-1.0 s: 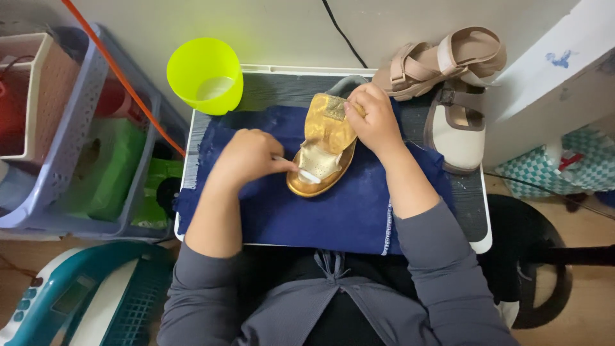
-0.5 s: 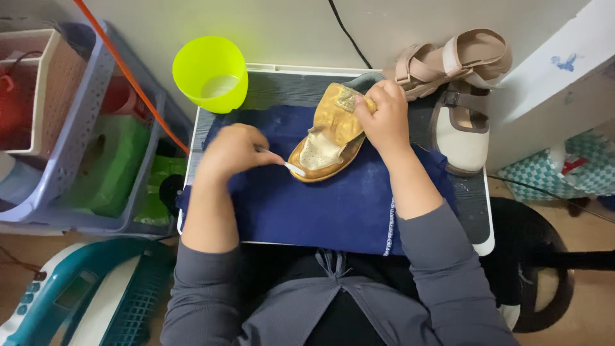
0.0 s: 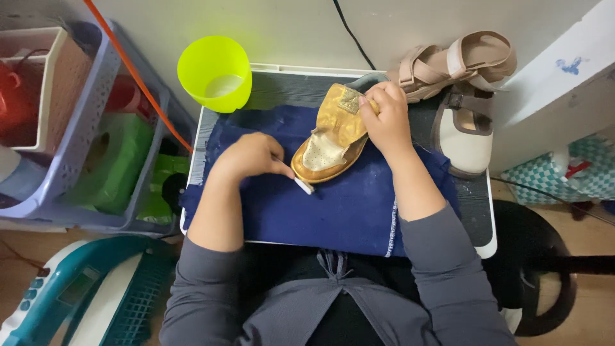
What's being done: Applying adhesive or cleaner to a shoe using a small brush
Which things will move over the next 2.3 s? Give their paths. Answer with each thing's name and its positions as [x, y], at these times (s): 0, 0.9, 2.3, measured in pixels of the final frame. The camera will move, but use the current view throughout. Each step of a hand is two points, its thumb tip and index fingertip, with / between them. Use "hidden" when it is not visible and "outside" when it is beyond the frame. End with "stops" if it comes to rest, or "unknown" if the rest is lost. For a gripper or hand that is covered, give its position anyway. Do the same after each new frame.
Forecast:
tan and gold shoe: [333, 136] [334, 136] [341, 147]
small white brush: [302, 185] [292, 171] [310, 176]
left hand: [294, 177]/[280, 167] [282, 162]/[271, 154] [300, 171]/[290, 165]

